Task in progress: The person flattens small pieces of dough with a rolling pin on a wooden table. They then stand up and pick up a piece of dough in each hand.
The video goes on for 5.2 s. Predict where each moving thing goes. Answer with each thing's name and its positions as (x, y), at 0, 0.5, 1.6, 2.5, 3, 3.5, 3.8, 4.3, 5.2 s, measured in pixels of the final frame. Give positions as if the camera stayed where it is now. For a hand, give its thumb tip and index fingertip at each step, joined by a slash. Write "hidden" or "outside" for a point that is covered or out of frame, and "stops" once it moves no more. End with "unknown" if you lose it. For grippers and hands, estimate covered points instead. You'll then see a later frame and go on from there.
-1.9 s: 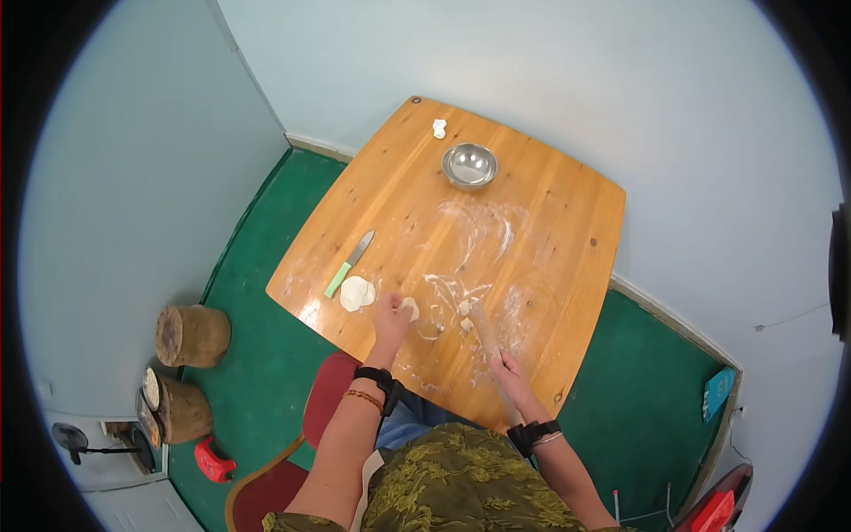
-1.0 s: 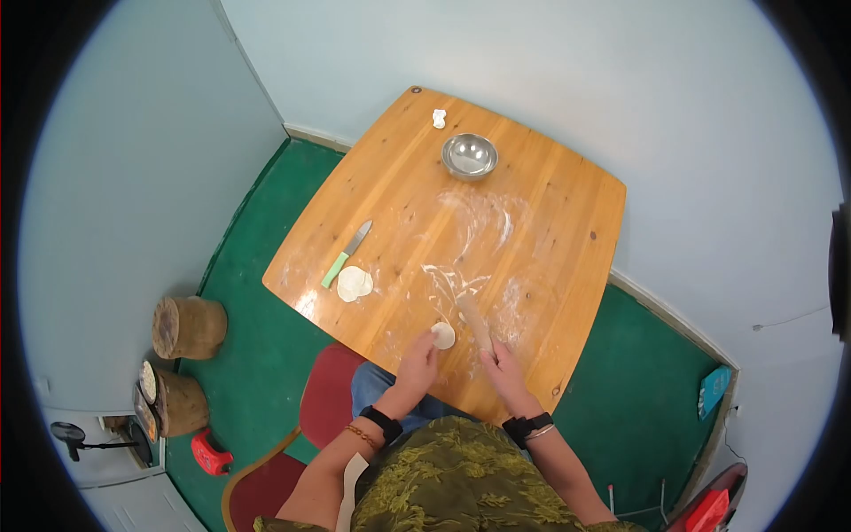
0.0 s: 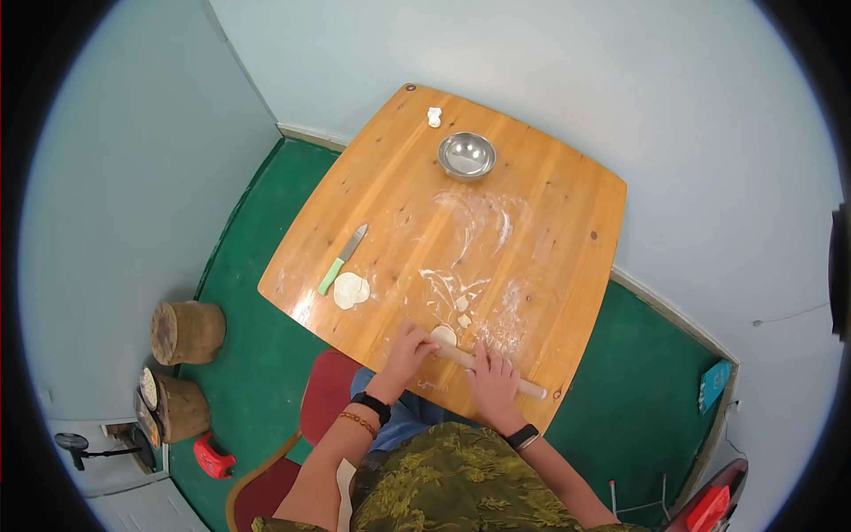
wooden rolling pin: (484, 367) (490, 357) (504, 353) (477, 362) (477, 369) (488, 355) (492, 361) (488, 361) (528, 361)
flat round dough wrapper: (443, 338) (443, 338) (445, 339) (431, 345) (431, 345) (431, 345) (434, 345) (373, 305) (349, 284)
left hand: (436, 343)/(432, 340) (442, 324)/(439, 322) (439, 332)/(435, 326) (431, 329)/(421, 323) (427, 339)/(420, 335) (421, 332)/(411, 321) (433, 345)/(425, 337) (372, 301)/(370, 296) (468, 331)/(472, 320)
right hand: (472, 369)/(484, 342) (475, 354)/(492, 326) (496, 359)/(509, 346) (467, 361)/(473, 336) (459, 371)/(471, 344) (476, 363)/(483, 342) (485, 367)/(493, 348) (483, 369)/(491, 350) (523, 371)/(536, 355)

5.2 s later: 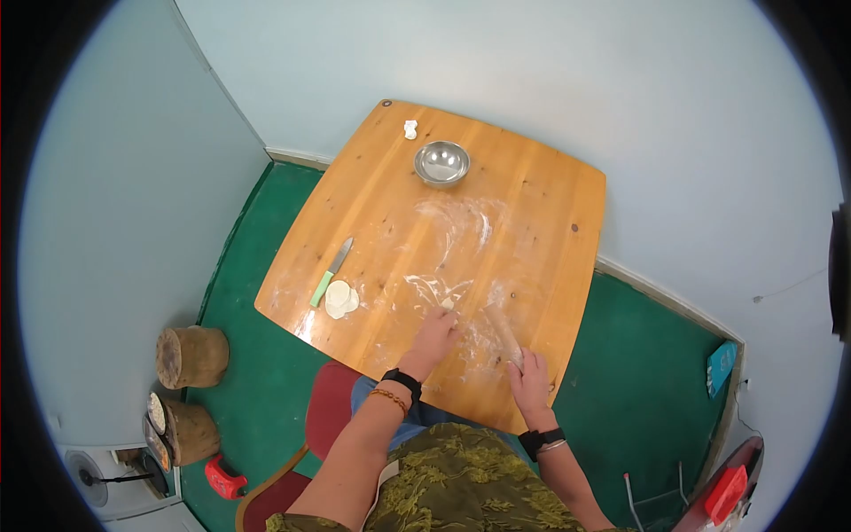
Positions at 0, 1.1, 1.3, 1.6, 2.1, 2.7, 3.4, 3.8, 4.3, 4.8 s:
wooden rolling pin: (516, 355) (494, 356) (491, 359) (492, 363) (496, 351) (491, 358) (479, 352) (517, 351) (513, 372) (499, 373)
small piece of dough: (449, 321) (451, 343) (450, 341) (450, 341) (450, 341) (449, 334) (447, 326) (468, 344) (465, 361) (459, 352)
left hand: (455, 331)/(457, 320) (444, 333)/(443, 333) (425, 328)/(423, 323) (437, 339)/(433, 332) (443, 320)/(439, 320) (437, 332)/(433, 330) (437, 322)/(443, 318) (465, 341)/(468, 340) (451, 363)/(451, 358) (445, 354)/(440, 337)
right hand: (512, 366)/(524, 349) (493, 367)/(502, 349) (489, 369)/(495, 350) (486, 371)/(487, 350) (489, 345)/(495, 322) (473, 361)/(484, 332) (467, 351)/(471, 340) (500, 352)/(512, 334) (495, 375)/(500, 354) (490, 380)/(487, 360)

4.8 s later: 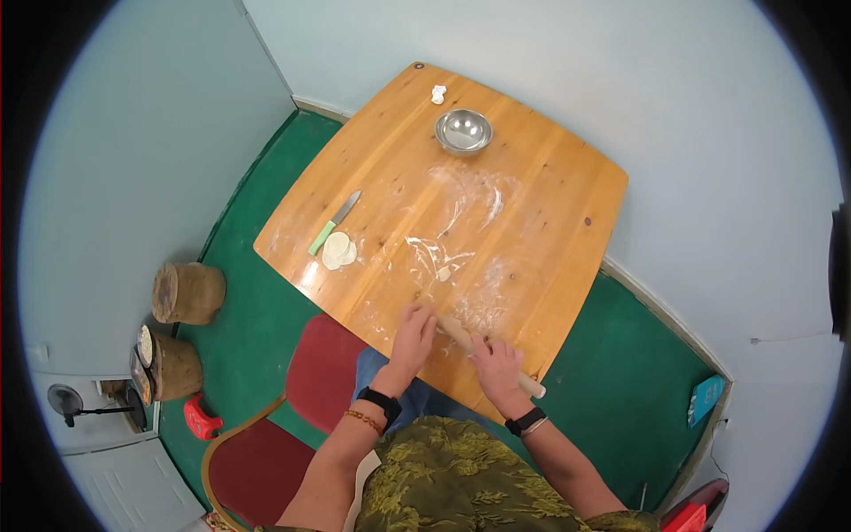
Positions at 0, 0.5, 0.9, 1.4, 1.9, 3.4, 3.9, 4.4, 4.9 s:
wooden rolling pin: (484, 352) (495, 345) (491, 317) (496, 330) (493, 331) (493, 335) (498, 340) (494, 346) (489, 350)
left hand: (433, 323)/(430, 305) (436, 334)/(433, 326) (434, 304)/(431, 304) (439, 321)/(436, 319) (437, 322)/(434, 319) (440, 321)/(445, 316) (418, 335)/(411, 324) (441, 324)/(437, 319) (439, 331)/(434, 329)
right hand: (473, 358)/(474, 337) (479, 349)/(470, 333) (474, 319)/(469, 296) (474, 337)/(475, 307) (470, 339)/(474, 312) (477, 327)/(475, 321) (476, 348)/(481, 327) (466, 342)/(475, 314) (465, 346)/(478, 317)

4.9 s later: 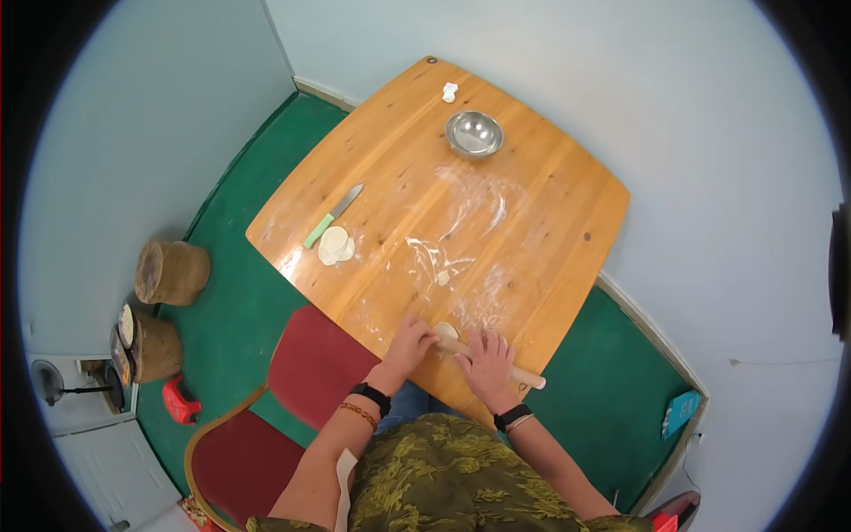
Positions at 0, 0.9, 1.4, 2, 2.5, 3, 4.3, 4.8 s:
wooden rolling pin: (484, 358) (490, 352) (484, 363) (485, 364) (491, 354) (497, 345) (500, 324) (501, 325)
left hand: (436, 336)/(431, 334) (447, 321)/(445, 317) (439, 333)/(434, 327) (438, 327)/(437, 319) (447, 307)/(447, 290) (452, 296)/(447, 271) (447, 352)/(451, 341) (441, 325)/(439, 325)
right hand: (460, 353)/(475, 325) (478, 334)/(491, 312) (470, 357)/(484, 331) (470, 358)/(485, 332) (481, 341)/(498, 316) (487, 326)/(503, 301) (489, 331)/(498, 311) (489, 331)/(498, 312)

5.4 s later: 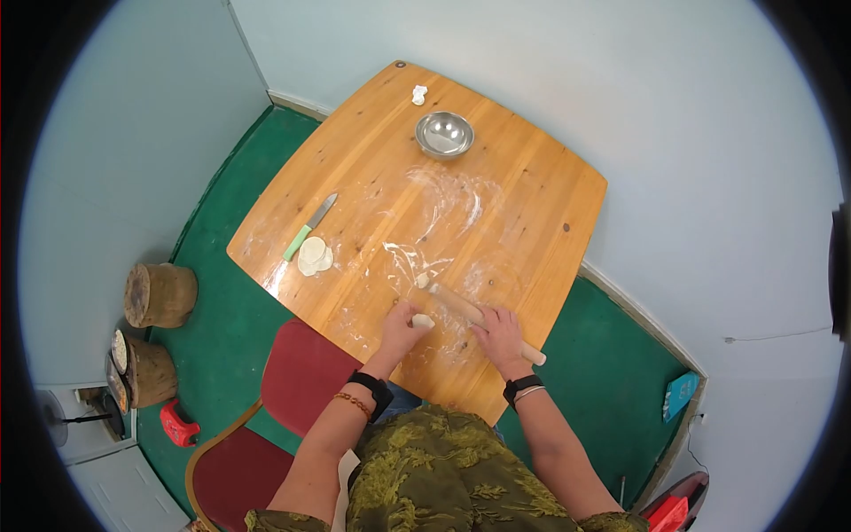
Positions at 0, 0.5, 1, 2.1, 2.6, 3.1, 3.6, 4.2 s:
wooden rolling pin: (485, 322) (497, 322) (498, 321) (499, 326) (501, 324) (482, 329) (485, 331) (510, 329)
small piece of dough: (422, 321) (421, 306) (443, 318) hidden hidden (448, 298) (451, 298) (460, 310)
left hand: (427, 323)/(422, 309) (424, 303)/(422, 291) (442, 338)/(448, 320) (458, 314)/(456, 284) (455, 304)/(451, 278) (442, 296)/(446, 289) (447, 299)/(444, 296) (456, 306)/(457, 298)
right hand: (475, 328)/(482, 308) (485, 326)/(493, 306) (485, 326)/(494, 306) (486, 322)/(498, 298) (483, 321)/(497, 295) (470, 331)/(475, 312) (469, 333)/(478, 311) (492, 329)/(506, 310)

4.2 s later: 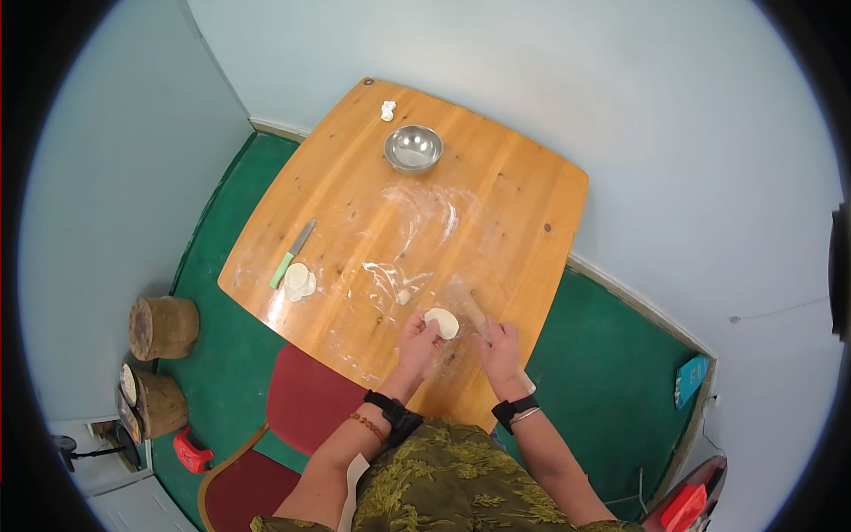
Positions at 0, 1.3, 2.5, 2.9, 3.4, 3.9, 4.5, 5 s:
wooden rolling pin: (495, 338) (488, 350) (494, 314) stops
small piece of dough: (441, 323) (440, 330) (447, 323) (434, 328) (295, 277) stops
left hand: (437, 320)/(437, 312) (433, 359)/(435, 333) (446, 326)/(442, 317) (434, 330)/(434, 318) (296, 290)/(282, 286) (402, 301)/(403, 289) (448, 304)/(446, 299) (421, 294)/(422, 292)
right hand: (477, 339)/(488, 319) (468, 361)/(473, 334) (480, 314)/(492, 297) stops

